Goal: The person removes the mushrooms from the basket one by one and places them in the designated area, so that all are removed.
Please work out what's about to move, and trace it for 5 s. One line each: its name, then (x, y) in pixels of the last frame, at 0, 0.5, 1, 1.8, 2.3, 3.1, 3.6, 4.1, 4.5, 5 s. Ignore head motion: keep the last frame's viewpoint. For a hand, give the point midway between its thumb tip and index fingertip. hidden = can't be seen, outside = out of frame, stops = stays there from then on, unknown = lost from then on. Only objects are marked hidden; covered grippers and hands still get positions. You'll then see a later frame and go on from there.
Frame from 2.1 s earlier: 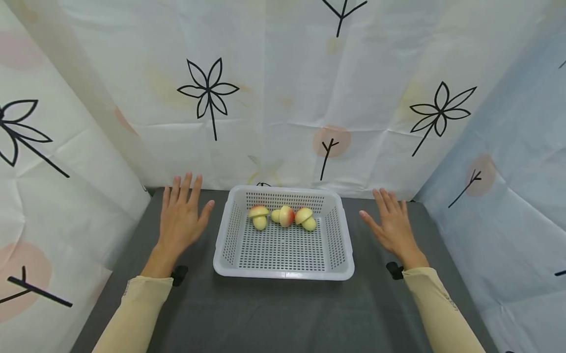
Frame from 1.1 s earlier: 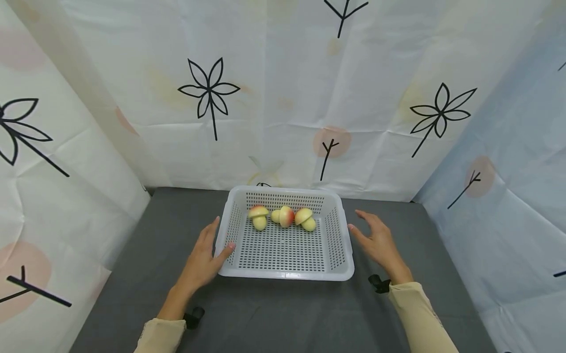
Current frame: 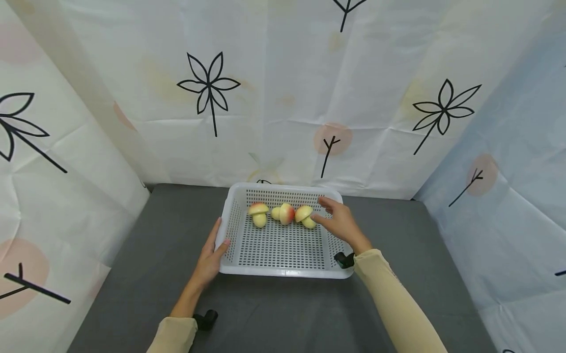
yellow and red toy mushroom: (306, 216) (306, 216) (305, 215) (305, 217) (308, 209) (340, 200) (366, 208) (366, 223) (360, 230) (360, 229)
right hand: (314, 207) (305, 210) (303, 210) (300, 214) (305, 204) (341, 195) (370, 203) (370, 217) (365, 223) (364, 222)

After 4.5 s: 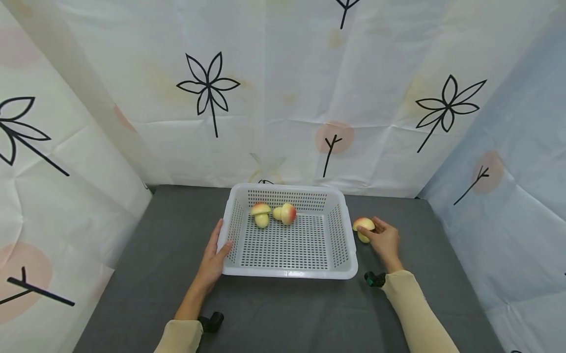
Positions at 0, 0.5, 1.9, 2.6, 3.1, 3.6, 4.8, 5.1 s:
right hand: (368, 223) (367, 222) (359, 196) (330, 190) (304, 196) (288, 205) (279, 213) (278, 214)

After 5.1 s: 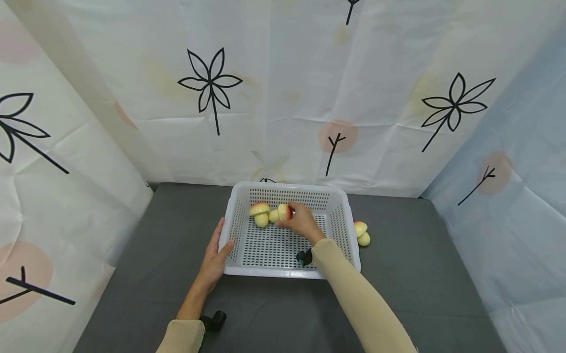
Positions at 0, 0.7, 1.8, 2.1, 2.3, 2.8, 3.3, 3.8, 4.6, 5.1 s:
yellow and red toy mushroom: (281, 213) (279, 212) (289, 206) (294, 203) (301, 200) (328, 197) (355, 197) (377, 206) (390, 230) (386, 236)
right hand: (280, 214) (277, 214) (292, 205) (298, 202) (306, 200) (333, 197) (362, 197) (385, 205) (399, 229) (395, 236)

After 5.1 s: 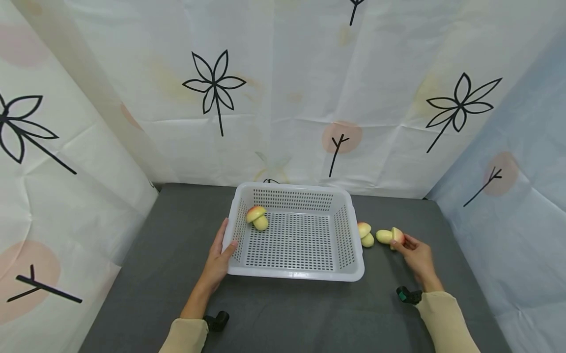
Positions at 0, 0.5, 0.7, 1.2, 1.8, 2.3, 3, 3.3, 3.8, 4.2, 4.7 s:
right hand: (399, 238) (398, 236) (398, 236) (398, 235) (396, 235) (393, 220) (363, 203) (340, 198) (300, 201) (277, 210) (259, 216)

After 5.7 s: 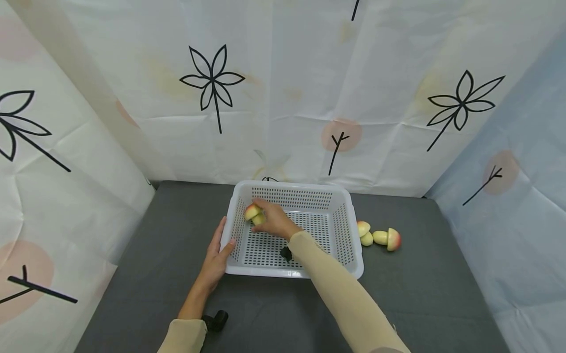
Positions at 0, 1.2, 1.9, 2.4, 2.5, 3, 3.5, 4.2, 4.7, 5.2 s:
yellow and red toy mushroom: (255, 215) (254, 219) (254, 214) (272, 206) (277, 205) (305, 201) (340, 205) (388, 214) (421, 224) (420, 238)
right hand: (250, 215) (251, 220) (253, 215) (272, 208) (276, 208) (305, 204) (342, 207) (392, 217) (425, 226) (426, 240)

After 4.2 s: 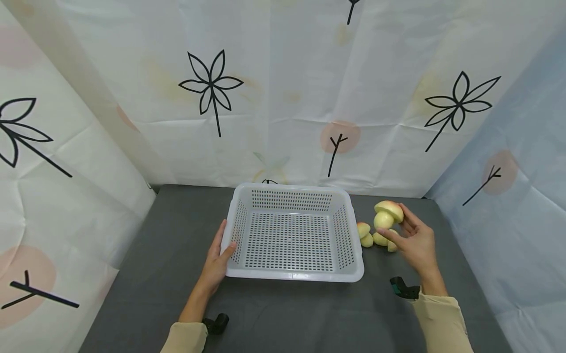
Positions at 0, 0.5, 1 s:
yellow and red toy mushroom: (387, 215) (420, 224) (420, 239)
right hand: (392, 218) (425, 226) (427, 240)

